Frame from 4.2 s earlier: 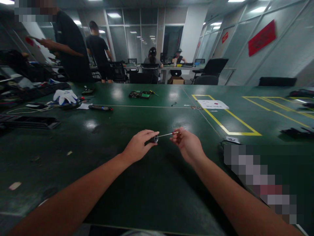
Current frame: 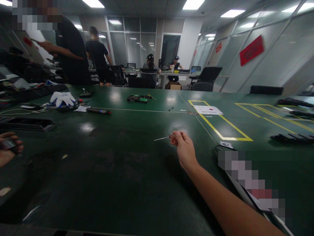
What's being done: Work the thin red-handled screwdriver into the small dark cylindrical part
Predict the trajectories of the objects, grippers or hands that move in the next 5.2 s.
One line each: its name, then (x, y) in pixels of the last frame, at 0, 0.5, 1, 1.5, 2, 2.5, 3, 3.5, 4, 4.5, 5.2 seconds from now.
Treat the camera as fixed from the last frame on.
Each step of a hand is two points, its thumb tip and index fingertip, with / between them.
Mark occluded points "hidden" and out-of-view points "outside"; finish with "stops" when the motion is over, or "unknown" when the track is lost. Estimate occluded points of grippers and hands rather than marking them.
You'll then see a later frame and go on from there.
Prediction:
small dark cylindrical part: hidden hidden hidden (127, 131) (148, 143) (147, 143) (146, 142) (150, 144) (149, 145) (149, 144) (150, 146)
small round metal insert: hidden hidden hidden (128, 130) (150, 143) (151, 142) (149, 141) (153, 144) (153, 145) (153, 144) (156, 147)
right hand: (176, 131)/(172, 133) (175, 131)/(172, 133) (173, 131)/(171, 134) (174, 130)/(171, 135) (176, 130)/(172, 133) (169, 134)/(167, 134) (170, 134)/(167, 135) (176, 130)/(174, 134) (174, 131)/(170, 136) (175, 131)/(172, 137) (177, 130)/(173, 134)

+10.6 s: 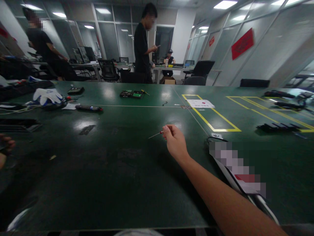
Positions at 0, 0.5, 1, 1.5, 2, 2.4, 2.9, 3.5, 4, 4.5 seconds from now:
thin red-handled screwdriver: (160, 133) (160, 133) (158, 133) (156, 134) (157, 134) (155, 134) (153, 134) (158, 134) (159, 133) (162, 130)
small dark cylindrical part: hidden hidden (79, 126) (138, 140) (140, 140) (139, 139) (137, 139) (139, 140) (139, 140) hidden
small round metal insert: hidden hidden hidden (141, 139) (143, 140) (142, 139) (141, 138) (142, 140) (150, 145) (150, 145)
right hand: (165, 125)/(162, 130) (164, 126)/(162, 130) (164, 126)/(160, 130) (165, 125)/(162, 129) (162, 128)/(160, 130) (160, 129)/(158, 130) (159, 130)/(157, 130) (166, 126)/(163, 130) (166, 126)/(163, 129) (169, 124)/(166, 127)

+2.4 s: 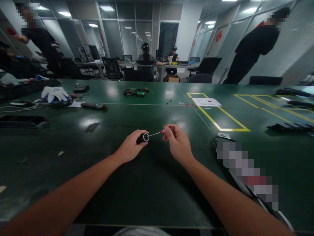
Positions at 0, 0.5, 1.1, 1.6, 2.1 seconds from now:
thin red-handled screwdriver: (160, 132) (158, 133) (162, 132) (164, 132) (167, 129)
small round metal insert: (146, 137) (145, 136) (147, 138) (155, 143) (155, 143)
left hand: (145, 142)/(149, 134) (145, 141)/(148, 132) (145, 142)/(149, 133) (145, 142)/(149, 134) (147, 149)/(156, 143)
right hand: (166, 128)/(163, 129) (164, 128)/(162, 129) (171, 125)/(168, 129) (172, 124)/(168, 128) (175, 123)/(171, 126)

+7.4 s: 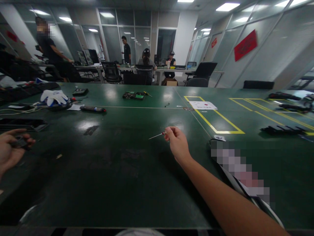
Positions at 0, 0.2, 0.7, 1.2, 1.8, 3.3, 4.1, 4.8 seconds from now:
small dark cylindrical part: (21, 142) (29, 142) (106, 124) (145, 145) (142, 142) (142, 138) (142, 140) (140, 140)
small round metal insert: hidden hidden hidden (147, 146) (145, 141) (146, 137) stops
left hand: (27, 143)/(29, 134) (37, 141)/(39, 136) (111, 130)/(111, 123) (146, 149)/(150, 141) (145, 147)/(149, 136) (143, 141)/(147, 131) stops

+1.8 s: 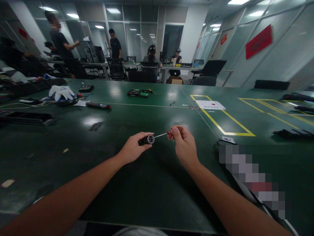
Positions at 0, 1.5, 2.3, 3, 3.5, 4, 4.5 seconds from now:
left hand: (150, 145)/(154, 134) (148, 140)/(153, 129) (149, 143)/(152, 132) (148, 141)/(152, 130) (148, 142)/(153, 134) (148, 144)/(155, 138) (152, 144)/(152, 144)

